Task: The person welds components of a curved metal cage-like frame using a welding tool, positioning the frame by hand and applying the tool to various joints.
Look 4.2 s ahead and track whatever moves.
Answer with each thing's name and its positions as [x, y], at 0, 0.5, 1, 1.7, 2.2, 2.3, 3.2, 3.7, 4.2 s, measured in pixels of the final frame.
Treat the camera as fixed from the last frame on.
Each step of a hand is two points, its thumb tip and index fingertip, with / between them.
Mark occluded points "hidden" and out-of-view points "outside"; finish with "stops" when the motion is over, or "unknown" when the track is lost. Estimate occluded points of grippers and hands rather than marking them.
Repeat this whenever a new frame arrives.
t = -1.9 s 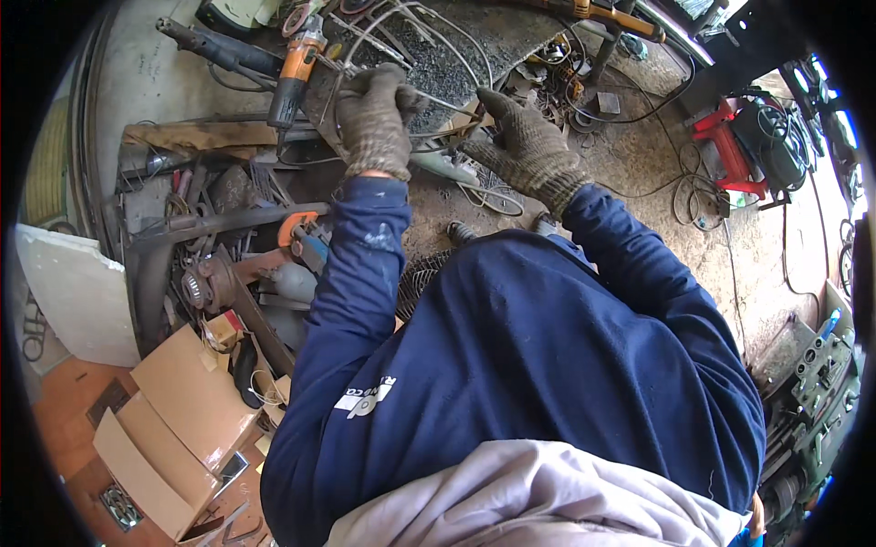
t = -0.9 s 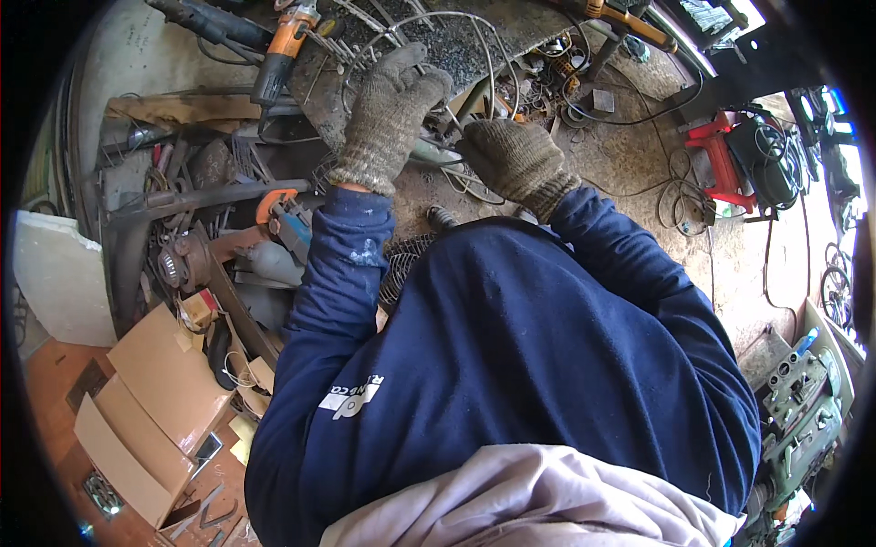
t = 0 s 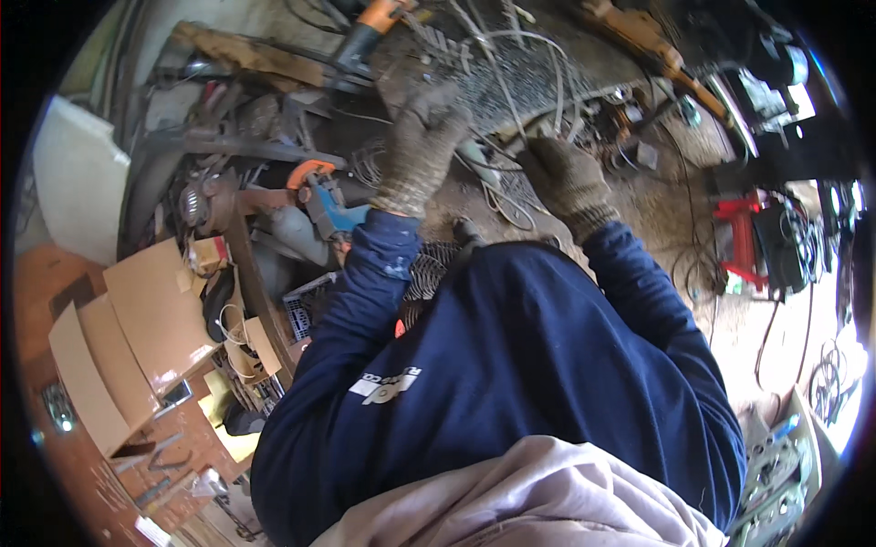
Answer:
curved metal wire cage frame: [500, 96] [489, 90] [488, 85] [488, 85] [488, 85] [488, 85] [488, 85] [488, 85] [532, 95]
welding electrode holder with cable: outside outside outside [188, 99] [359, 155] [548, 199] [731, 269] [731, 188] [690, 188]
left hand: [464, 114]/[455, 92] [337, 2]/[323, 2] outside [230, 85]/[211, 98] [411, 141]/[369, 126] [548, 183]/[519, 146] [647, 253]/[633, 223] [593, 82]/[557, 31] [522, 58]/[484, 19]
right hand: [525, 155]/[531, 152] [535, 139]/[544, 136] [582, 184]/[607, 171] [593, 221]/[614, 209] [477, 223]/[499, 147] [518, 220]/[555, 145] [671, 265]/[695, 205] [684, 206]/[691, 193] [658, 212]/[670, 192]

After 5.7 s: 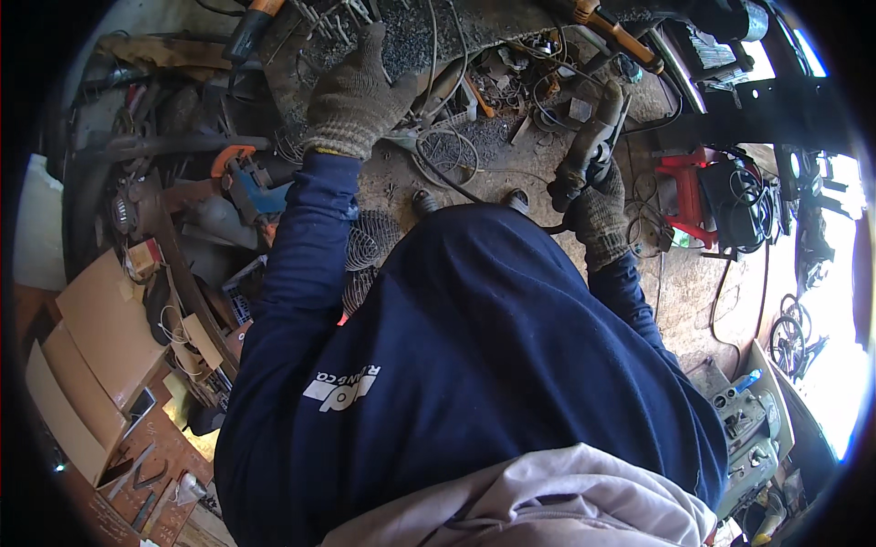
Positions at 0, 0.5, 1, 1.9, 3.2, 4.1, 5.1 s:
curved metal wire cage frame: [411, 62] [415, 60] [400, 63] [385, 64] [391, 62] stops
welding electrode holder with cable: [590, 142] [590, 139] [602, 140] [601, 138] [593, 134] [586, 130] [574, 124]
left hand: [410, 77]/[377, 29] [414, 83]/[381, 39] [416, 90]/[386, 40] [412, 90]/[386, 46] stops
right hand: [568, 168]/[578, 154] [567, 164]/[579, 152] [577, 168]/[583, 151] [581, 155]/[585, 147] [578, 159]/[581, 143] [569, 161]/[576, 145] [560, 154]/[565, 140]

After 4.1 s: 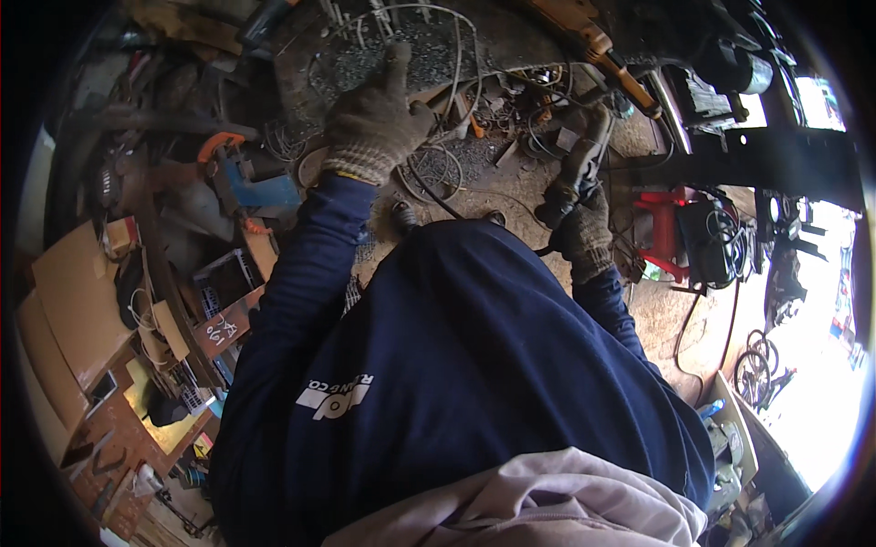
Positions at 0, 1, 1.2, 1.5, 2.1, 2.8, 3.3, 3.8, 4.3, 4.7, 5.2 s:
welding electrode holder with cable: [579, 161] [569, 155] [568, 156] [572, 151] [573, 145] [574, 142] [591, 153] [585, 156] [594, 153] [613, 197] [485, 269]
left hand: [419, 106]/[401, 51] [418, 102]/[404, 47] [418, 101]/[407, 47] [412, 105]/[399, 50] [419, 105]/[394, 46] [426, 105]/[393, 44] [419, 96]/[409, 40] [415, 98]/[402, 43] [435, 99]/[407, 44] [314, 48]/[305, 30] [339, 59]/[344, 37]
right hand: [558, 188]/[567, 174] [552, 181]/[558, 169] [553, 181]/[558, 167] [555, 178]/[558, 161] [552, 178]/[557, 159] [555, 174]/[560, 160] [574, 177]/[574, 165] [566, 178]/[567, 168] [570, 177]/[575, 165] [578, 202]/[575, 171] [444, 268]/[475, 228]

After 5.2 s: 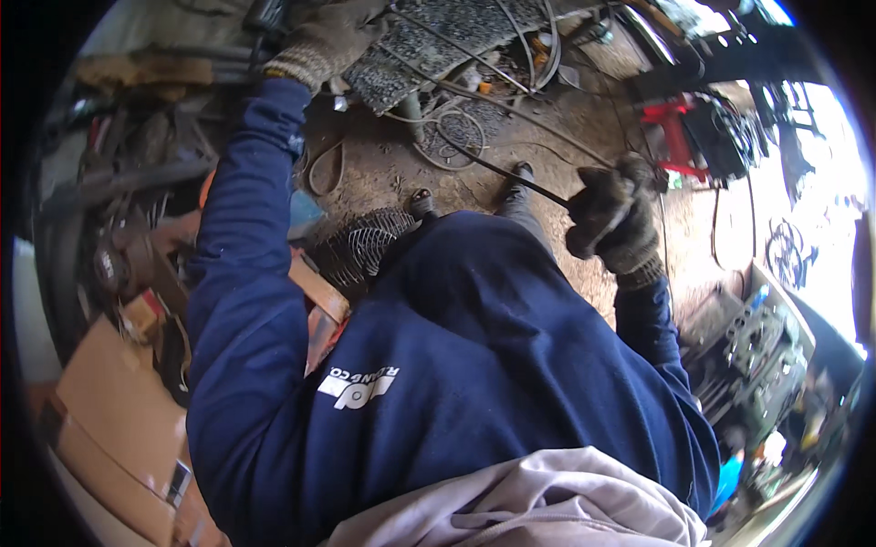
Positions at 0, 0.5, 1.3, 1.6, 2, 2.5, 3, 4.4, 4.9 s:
curved metal wire cage frame: [472, 38] [475, 38] [476, 48] [477, 51] [527, 62] [521, 64] [522, 65] [472, 49] [470, 41]
welding electrode holder with cable: [612, 202] [545, 210] [500, 182] [493, 181] [489, 181] [487, 177] [485, 174] [493, 202] [610, 202]
left hand: [383, 26]/[374, 6] [392, 40]/[384, 20] [403, 37]/[386, 23] [392, 34]/[372, 4] [393, 39]/[389, 12] [384, 32]/[381, 7] [380, 36]/[379, 10] [396, 32]/[387, 18] [386, 34]/[383, 12]
right hand: [576, 211]/[587, 167] [527, 229]/[546, 181] [496, 206]/[515, 169] [494, 206]/[512, 171] [508, 211]/[518, 171] [504, 216]/[516, 172] [508, 212]/[516, 170] [497, 218]/[519, 180] [581, 200]/[595, 187]

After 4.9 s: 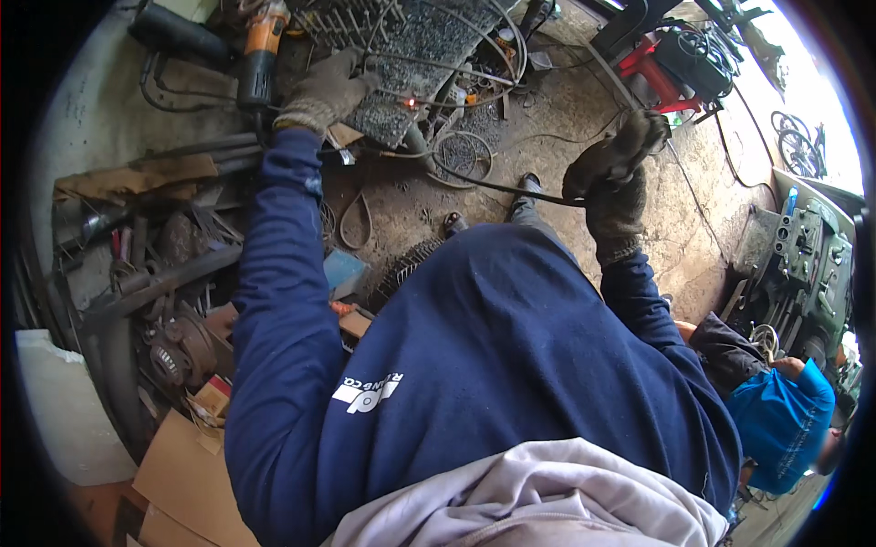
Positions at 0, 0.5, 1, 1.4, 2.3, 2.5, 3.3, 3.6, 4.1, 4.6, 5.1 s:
curved metal wire cage frame: [445, 57] [462, 37] [450, 29] [431, 32] [443, 48] stops
welding electrode holder with cable: [623, 150] [724, 73] [729, 13] outside outside stops
left hand: [371, 77]/[358, 59] [458, 33]/outside [431, 28]/[359, 14] [373, 34]/[332, 24] [401, 228]/[390, 237] [420, 242]/[407, 252] [369, 227]/[360, 231] [422, 258]/[412, 260] [462, 299]/[461, 299] [469, 296]/[460, 292] [331, 223]/[320, 223]
right hand: [598, 161]/[605, 145] [711, 72]/[696, 56] [724, 5]/[719, 3] outside outside outside outside outside outside outside outside

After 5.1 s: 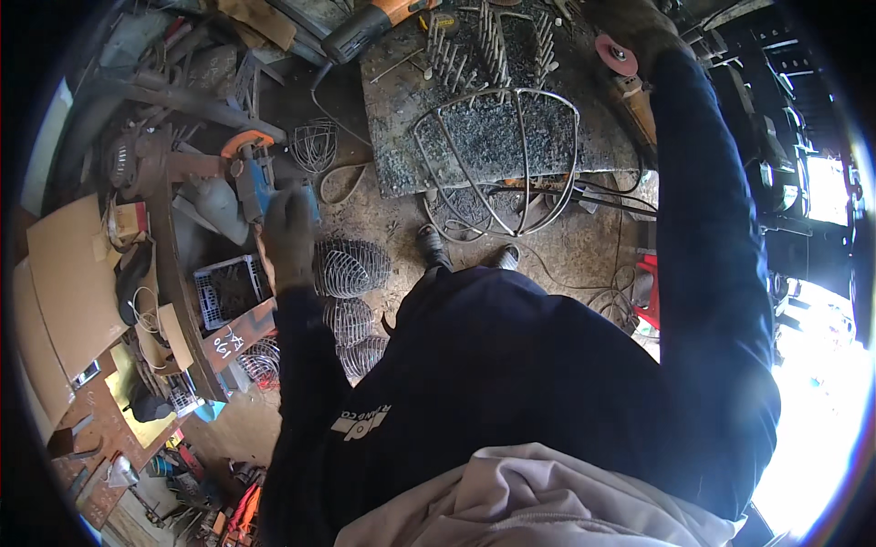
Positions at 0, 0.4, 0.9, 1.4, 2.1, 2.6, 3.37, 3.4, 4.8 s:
small white chalk piece: hidden hidden [633, 201] [627, 209] [615, 197] [618, 202] [615, 207] [613, 204] [593, 159]
small metal try square: hidden hidden hidden hidden hidden [384, 74] [375, 92] [376, 91] [462, 99]
left hand: [304, 196]/[298, 187] [404, 66]/[406, 52] [397, 64]/[400, 43] [386, 55]/[388, 34] [370, 58]/[364, 42] [390, 77]/[377, 59] [370, 98]/[362, 92] [372, 97]/[366, 92] [452, 105]/[451, 89]
right hand: [583, 0]/outside [634, 182]/[632, 170] [636, 214]/[629, 185] [631, 217]/[623, 191] [619, 204]/[611, 190] [622, 210]/[616, 197] [615, 213]/[615, 199] [615, 212]/[614, 197] [598, 166]/[586, 154]

